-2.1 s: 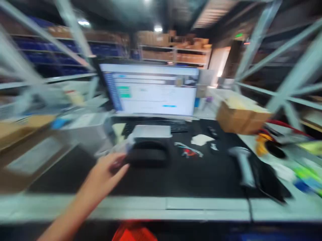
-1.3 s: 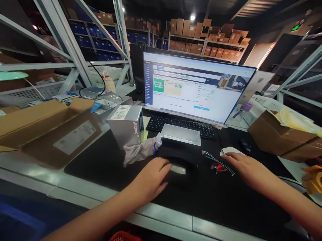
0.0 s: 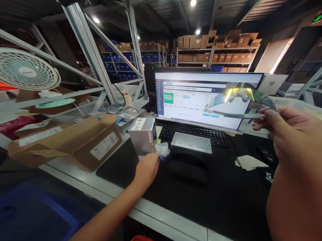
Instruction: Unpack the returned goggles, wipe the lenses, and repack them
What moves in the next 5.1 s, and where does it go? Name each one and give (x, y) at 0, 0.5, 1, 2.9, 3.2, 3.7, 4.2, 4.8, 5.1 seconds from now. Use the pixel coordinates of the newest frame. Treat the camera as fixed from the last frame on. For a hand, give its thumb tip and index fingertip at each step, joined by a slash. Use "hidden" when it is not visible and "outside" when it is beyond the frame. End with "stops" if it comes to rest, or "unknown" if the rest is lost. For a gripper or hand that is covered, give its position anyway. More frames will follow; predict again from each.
sports goggles with red mirrored lens: (237, 99) (215, 122) (197, 121) (192, 129) (190, 127) (195, 130) (195, 130) (203, 134) (208, 137)
white cleaning cloth: (250, 163) (250, 163) (250, 163) (246, 162) (246, 153) (243, 151) (230, 131) (195, 148) (214, 143)
left hand: (156, 161)/(160, 157) (188, 147)/(172, 119) (186, 120)/(184, 125) (185, 135)/(185, 131) (185, 133)/(185, 129) (185, 137)/(188, 131) (187, 137)/(190, 129) (194, 144)/(196, 131) (198, 149)/(209, 136)
right hand: (263, 111)/(259, 110) (232, 128)/(229, 133) (217, 127)/(213, 130) (245, 155)/(248, 155) (250, 131)/(252, 142) (241, 132)/(259, 140) (243, 121)/(238, 129) (199, 148)/(197, 150) (212, 137)/(219, 137)

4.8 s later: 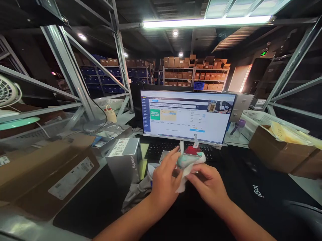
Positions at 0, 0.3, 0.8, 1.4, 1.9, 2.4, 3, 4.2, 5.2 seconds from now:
sports goggles with red mirrored lens: (191, 155) (197, 159) (196, 163) (197, 165) (197, 164) (196, 161) (191, 171) (188, 179) (192, 184)
white cleaning cloth: (184, 174) (203, 165) (200, 165) (205, 159) (205, 159) (200, 163) (240, 150) (197, 193) (193, 193)
left hand: (182, 168)/(183, 153) (187, 174)/(197, 159) (187, 172)/(192, 155) (186, 170)/(196, 154) (184, 169)/(195, 154) (184, 169)/(194, 153) (176, 164)/(185, 152) (186, 177)/(190, 179) (186, 178)/(193, 180)
right hand: (187, 175)/(186, 178) (200, 161)/(207, 159) (200, 159)/(213, 166) (204, 156)/(216, 161) (205, 154)/(217, 161) (200, 159)/(214, 165) (243, 158)/(268, 168) (193, 186)/(213, 188) (192, 184)/(209, 189)

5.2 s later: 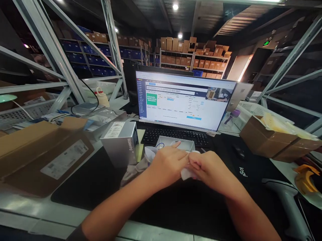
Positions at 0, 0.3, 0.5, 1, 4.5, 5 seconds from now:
sports goggles with red mirrored lens: (188, 164) (192, 172) (186, 167) (189, 170) (204, 154) (198, 155)
white cleaning cloth: (188, 172) (203, 174) (185, 166) (194, 165) (209, 188) hidden
left hand: (183, 158)/(190, 161) (182, 157)/(190, 157) (181, 157)/(187, 161) (184, 156)/(190, 157) (190, 147)/(196, 141) (188, 145)/(194, 138)
right hand: (189, 164)/(204, 168) (202, 176)/(219, 168) (188, 161)/(203, 164) (190, 163)/(206, 162) unknown

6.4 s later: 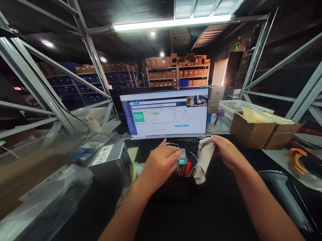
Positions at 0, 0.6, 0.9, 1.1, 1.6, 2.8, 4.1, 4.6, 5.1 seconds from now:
sports goggles with red mirrored lens: (185, 166) (183, 163) (183, 165) (183, 169) (186, 165) (187, 153) (189, 147) (197, 154) (197, 150)
white cleaning cloth: (204, 158) (191, 150) (188, 179) (185, 178) (188, 178) (201, 161) (190, 161) (208, 157) (203, 159)
left hand: (173, 158)/(183, 154) (173, 158)/(180, 154) (179, 162)/(185, 157) (180, 162)/(187, 161) (181, 162)/(185, 162) (174, 158)/(177, 142) (183, 160)/(186, 159) (191, 164)/(197, 160) (191, 164)/(194, 164)
right hand: (208, 139)/(208, 144) (200, 152)/(198, 159) (192, 174)/(195, 171) (185, 169)/(194, 175) (195, 172)/(203, 171) (202, 155)/(210, 155) (191, 164)/(203, 163) (207, 148)/(216, 149) (203, 149)/(215, 152)

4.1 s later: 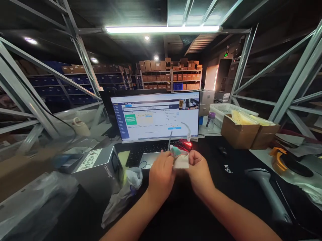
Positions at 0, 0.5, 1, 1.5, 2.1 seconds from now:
sports goggles with red mirrored lens: (180, 149) (188, 155) (189, 151) (184, 149) (184, 154)
white cleaning cloth: (182, 163) (198, 158) (193, 160) (187, 164) (207, 143)
left hand: (175, 162)/(178, 161) (182, 166)/(188, 162) (182, 166)/(185, 165) (177, 164)/(181, 161) (172, 165)/(179, 162)
right hand: (182, 166)/(194, 164) (197, 149)/(206, 150) (194, 150)/(205, 153) (188, 158)/(199, 157) (208, 146)/(209, 145)

